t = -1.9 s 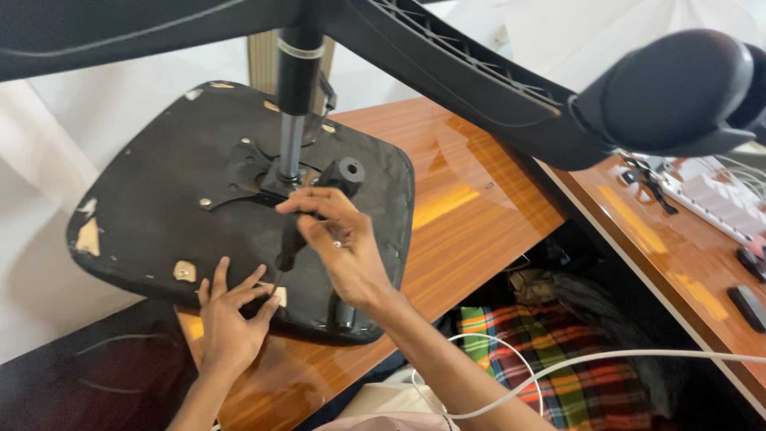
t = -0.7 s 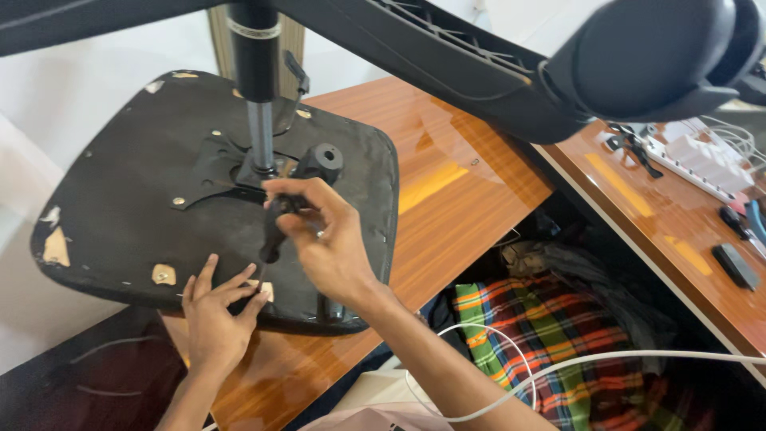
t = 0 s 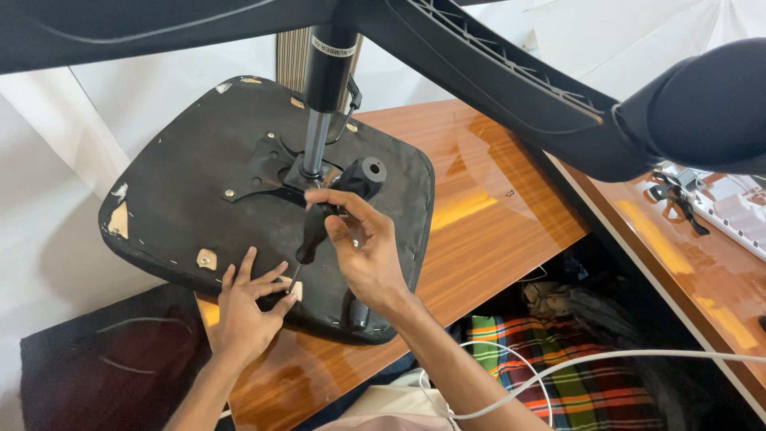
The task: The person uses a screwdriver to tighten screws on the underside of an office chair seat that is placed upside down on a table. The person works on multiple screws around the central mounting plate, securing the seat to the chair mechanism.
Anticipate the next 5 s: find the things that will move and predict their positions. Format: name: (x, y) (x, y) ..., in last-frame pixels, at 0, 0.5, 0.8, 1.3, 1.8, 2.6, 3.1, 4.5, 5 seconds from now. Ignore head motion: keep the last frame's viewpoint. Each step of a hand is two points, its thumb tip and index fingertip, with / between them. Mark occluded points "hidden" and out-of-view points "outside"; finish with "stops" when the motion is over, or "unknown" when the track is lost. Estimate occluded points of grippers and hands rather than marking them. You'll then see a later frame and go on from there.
black-handled screwdriver: (308, 247) (300, 246) (303, 243) (292, 248) (299, 246) (296, 242) (299, 242) (300, 238) (303, 228)
right hand: (325, 222)/(312, 198) (306, 255)/(296, 192) (294, 256)/(307, 185) (281, 271)/(290, 205) (278, 263)/(308, 197) (282, 267)/(298, 196) (286, 267)/(298, 202) (275, 259)/(299, 191) (297, 247)/(302, 180)

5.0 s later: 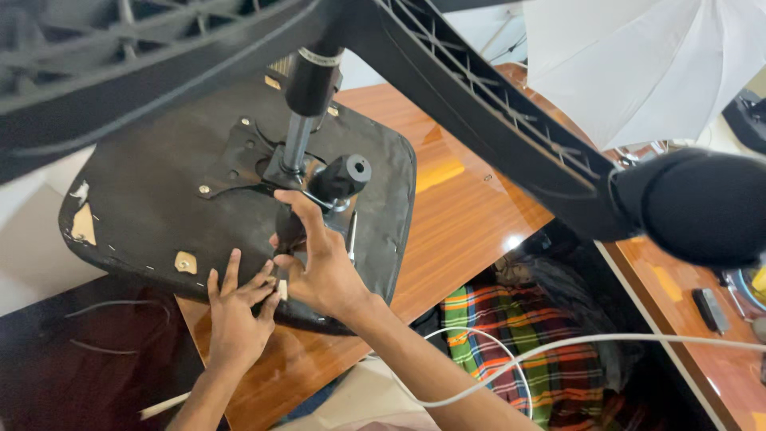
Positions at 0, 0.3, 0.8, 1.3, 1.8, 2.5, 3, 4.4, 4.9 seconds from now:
black-handled screwdriver: (285, 239) (298, 246) (288, 256) (290, 257) (293, 263) (291, 259) (282, 263) (292, 262) (295, 264)
right hand: (279, 258)/(284, 189) (277, 264)/(311, 196) (268, 275)/(285, 214) (276, 277)/(285, 220) (294, 274)/(288, 217) (281, 274)/(287, 212) (262, 283)/(274, 218) (270, 280)/(291, 216) (279, 277)/(301, 217)

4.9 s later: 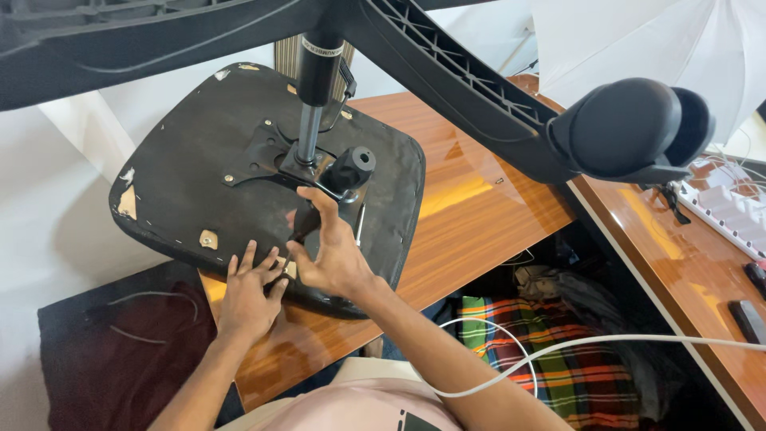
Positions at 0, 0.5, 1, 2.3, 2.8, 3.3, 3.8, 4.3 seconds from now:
black-handled screwdriver: (300, 231) (305, 230) (301, 221) (285, 223) (291, 223) (288, 222) (299, 232) (290, 227)
left hand: (285, 281)/(284, 264) (281, 304)/(281, 262) (269, 295)/(278, 263) (267, 298)/(281, 269) (266, 299)/(280, 267) (271, 303)/(280, 267) (280, 318)/(276, 267) (275, 310)/(283, 261)
right hand: (288, 243)/(306, 188) (293, 245)/(311, 191) (289, 242)/(301, 184) (295, 244)/(273, 192) (307, 243)/(285, 191) (295, 236)/(279, 188) (305, 243)/(301, 196) (289, 237)/(290, 187)

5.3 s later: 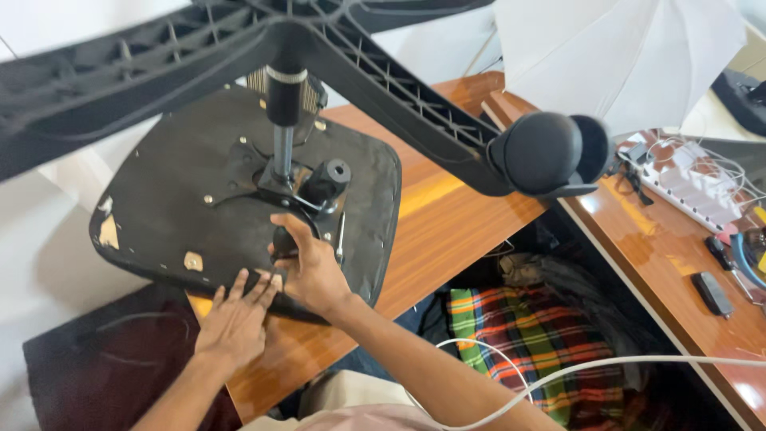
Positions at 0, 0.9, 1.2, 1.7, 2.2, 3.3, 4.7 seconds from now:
black-handled screwdriver: (283, 247) (279, 236) (258, 241) (271, 248) (270, 246) (276, 241) (271, 247)
right hand: (275, 267)/(275, 215) (281, 255)/(276, 204) (256, 262)/(246, 211) (270, 263)/(264, 217) (261, 267)/(259, 220) (267, 263)/(271, 208) (260, 267)/(267, 213)

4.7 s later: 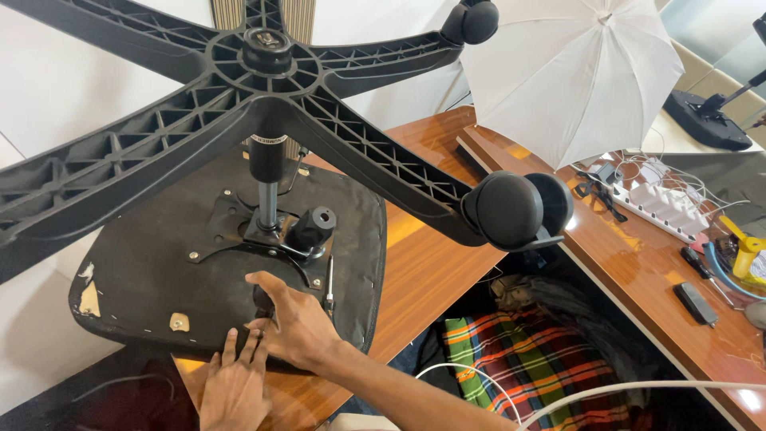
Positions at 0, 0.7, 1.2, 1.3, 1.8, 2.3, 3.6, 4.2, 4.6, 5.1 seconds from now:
left hand: (254, 386)/(258, 335) (256, 381)/(261, 337) (258, 384)/(263, 333) (258, 385)/(262, 336) (255, 382)/(259, 334) (256, 378)/(261, 338) (261, 335)/(258, 331) stops
right hand: (251, 326)/(256, 272) (247, 326)/(251, 267) (250, 326)/(250, 275) (250, 327)/(250, 274) (248, 328)/(251, 271) (252, 330)/(249, 285) (253, 328)/(253, 275) (256, 329)/(248, 284) (257, 332)/(239, 292) (257, 328)/(246, 282)

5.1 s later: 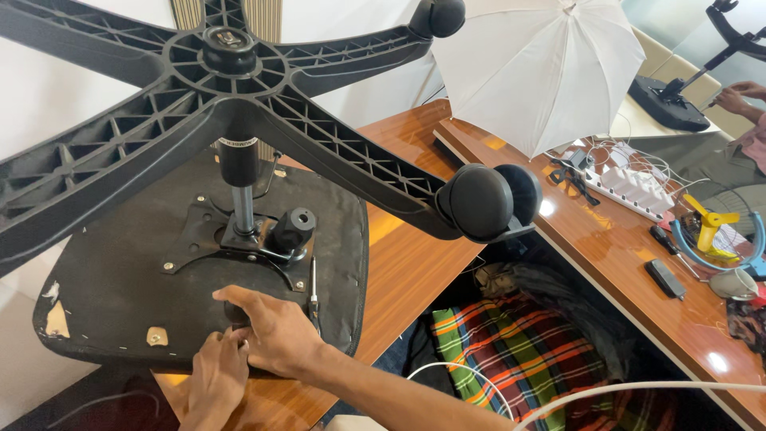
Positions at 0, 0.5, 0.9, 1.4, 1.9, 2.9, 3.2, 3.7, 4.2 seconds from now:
right hand: (240, 336)/(224, 290) (228, 331)/(220, 277) (237, 332)/(213, 289) (226, 337)/(210, 292) (235, 336)/(209, 292) (222, 325)/(222, 268) (226, 333)/(209, 278) (222, 330)/(208, 281) (239, 330)/(226, 282)

